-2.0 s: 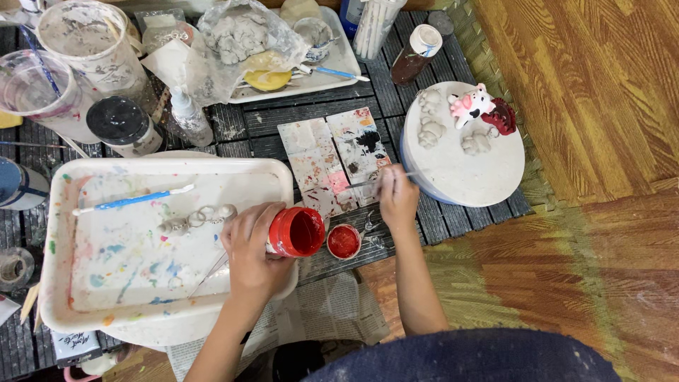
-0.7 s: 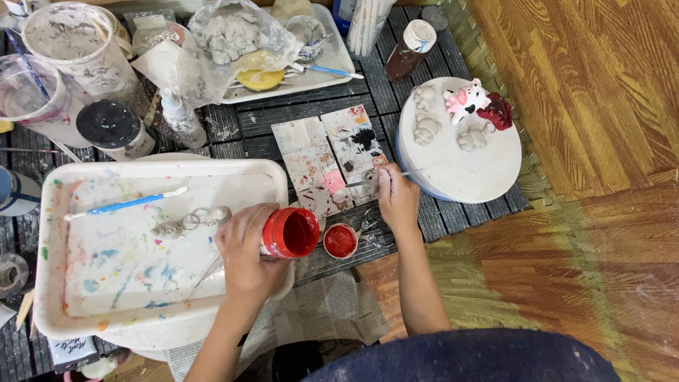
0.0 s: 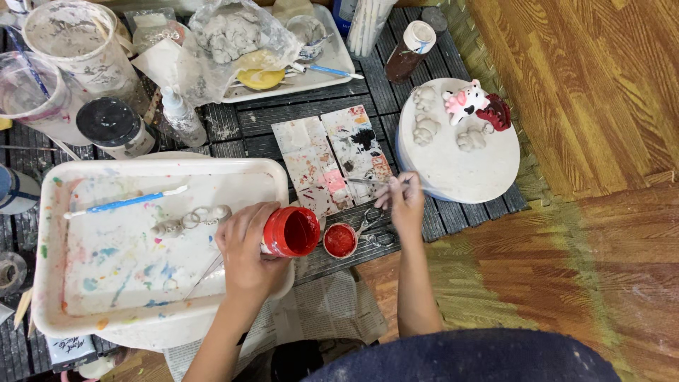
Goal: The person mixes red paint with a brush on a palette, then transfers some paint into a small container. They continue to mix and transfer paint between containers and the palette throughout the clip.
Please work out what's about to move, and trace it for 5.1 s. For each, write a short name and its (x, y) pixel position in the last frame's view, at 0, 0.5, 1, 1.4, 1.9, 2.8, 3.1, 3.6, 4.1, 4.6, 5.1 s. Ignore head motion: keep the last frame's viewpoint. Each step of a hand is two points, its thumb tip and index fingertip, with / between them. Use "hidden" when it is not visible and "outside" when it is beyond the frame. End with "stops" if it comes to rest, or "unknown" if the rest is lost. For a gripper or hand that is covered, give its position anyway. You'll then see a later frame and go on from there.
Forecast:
red paint jar: (284, 232) (283, 231) (299, 231) (331, 236) (349, 280) (347, 243) (335, 258) (327, 275) (327, 260) (286, 272) outside
white lid of red paint jar: (339, 240) (339, 240) (344, 238) (369, 239) (396, 254) (372, 231) (360, 232) (356, 250) (343, 244) (293, 260) outside
thin gray paintbrush: (388, 184) (393, 197) (375, 208) (403, 202) (392, 199) (374, 173) (367, 172) (365, 195) (346, 197) (312, 200) (141, 176)
left hand: (295, 248)/(276, 206) (294, 248)/(276, 205) (298, 248)/(292, 206) (322, 247)/(341, 210) (361, 281)/(369, 265) (357, 264)/(338, 223) (357, 269)/(341, 238) (349, 284)/(336, 254) (341, 281)/(313, 237) (309, 297)/(269, 247) outside
right hand: (393, 177)/(394, 182) (395, 187)/(391, 191) (331, 255)/(355, 240) (358, 256)/(389, 230) (409, 279)/(403, 229) (361, 216)/(384, 198) (357, 227)/(376, 203) (355, 237)/(373, 217) (333, 230)/(361, 213) (286, 244)/(310, 221) (146, 257)/(174, 237)

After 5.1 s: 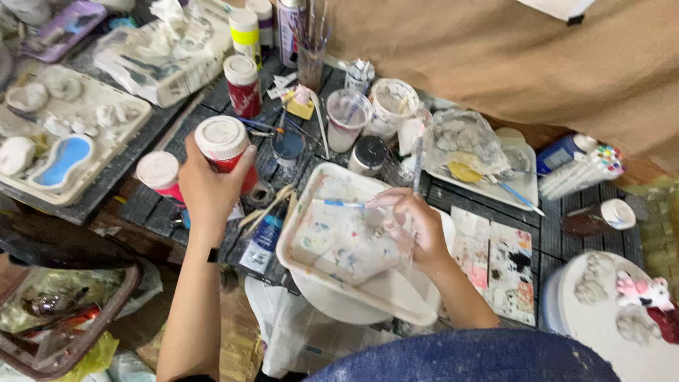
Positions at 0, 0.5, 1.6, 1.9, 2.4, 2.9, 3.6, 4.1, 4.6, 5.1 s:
red paint jar: (230, 158) (202, 159) (210, 147) (210, 147) (210, 147) hidden hidden hidden hidden hidden
white lid of red paint jar: (221, 136) (192, 140) (198, 131) (198, 131) hidden hidden hidden hidden hidden hidden
neon pink paint jar: (168, 186) (168, 186) (305, 287) (374, 313) (392, 349) (385, 352) (408, 328) (404, 319) (412, 328) (416, 331)
white lid of pink paint jar: (157, 170) (157, 170) (342, 255) (435, 287) (454, 334) (459, 334) (456, 311) stops
thin gray paintbrush: (416, 180) (297, 132) (363, 188) (458, 262) (488, 312) (522, 360) (534, 358) (492, 379) (477, 357) (474, 358)
paint-stained white tray: (359, 242) (359, 242) (359, 242) (359, 242) (345, 226) (348, 220) stops
left hand: (251, 151)/(211, 132) (220, 158)/(170, 137) (307, 292)/(342, 281) (402, 285)/(430, 323) (437, 359)/(436, 323) (423, 332)/(427, 355) (444, 340)/(445, 292) (439, 329)/(440, 283) (438, 334)/(445, 287) (439, 335)/(446, 289)
right hand: (385, 223)/(401, 222) (268, 184)/(269, 171) (342, 277)/(355, 241) (413, 299)/(439, 268) (454, 363)/(477, 323) (452, 357)/(468, 336) (478, 342)/(496, 350) outside (463, 349)/(485, 350) (461, 349)/(482, 347)

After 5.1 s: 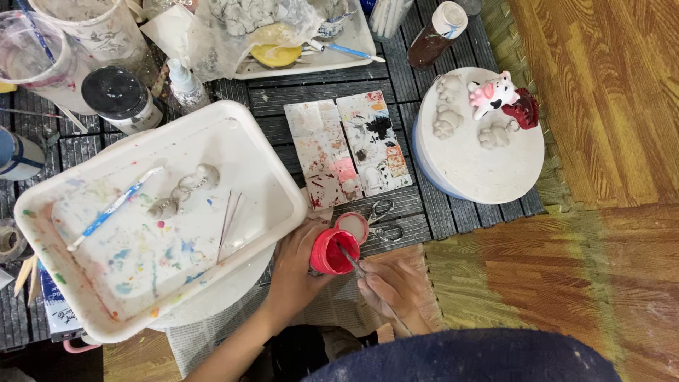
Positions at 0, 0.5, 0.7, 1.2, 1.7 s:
thin gray paintbrush: (372, 284) (422, 256) (420, 250) (368, 286) (370, 283)
right hand: (360, 279)/(374, 274) (429, 250)/(422, 251) (429, 245)/(422, 245) (361, 288)/(375, 286) (364, 279)/(371, 278)

